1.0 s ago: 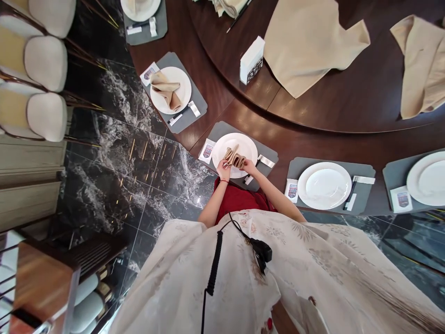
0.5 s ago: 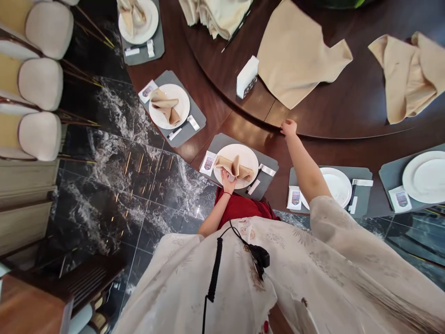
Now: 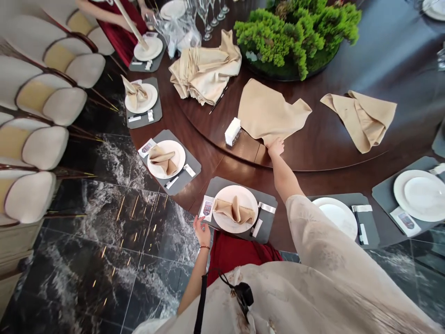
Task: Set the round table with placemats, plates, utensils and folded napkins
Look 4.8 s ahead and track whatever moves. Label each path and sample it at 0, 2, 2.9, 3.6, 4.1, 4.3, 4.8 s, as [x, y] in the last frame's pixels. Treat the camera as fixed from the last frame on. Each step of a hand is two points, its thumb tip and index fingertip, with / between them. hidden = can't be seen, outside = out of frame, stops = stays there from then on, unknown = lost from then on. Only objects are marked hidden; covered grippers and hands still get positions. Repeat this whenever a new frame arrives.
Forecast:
beige satin cloth napkin: [268, 113] outside outside outside [329, 130] [326, 136] [321, 132]

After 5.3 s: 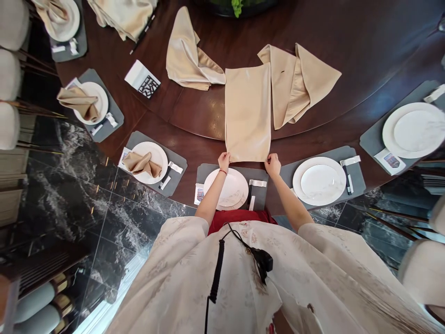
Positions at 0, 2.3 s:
right hand: [267, 160]/[266, 159] [259, 154]/[262, 154]

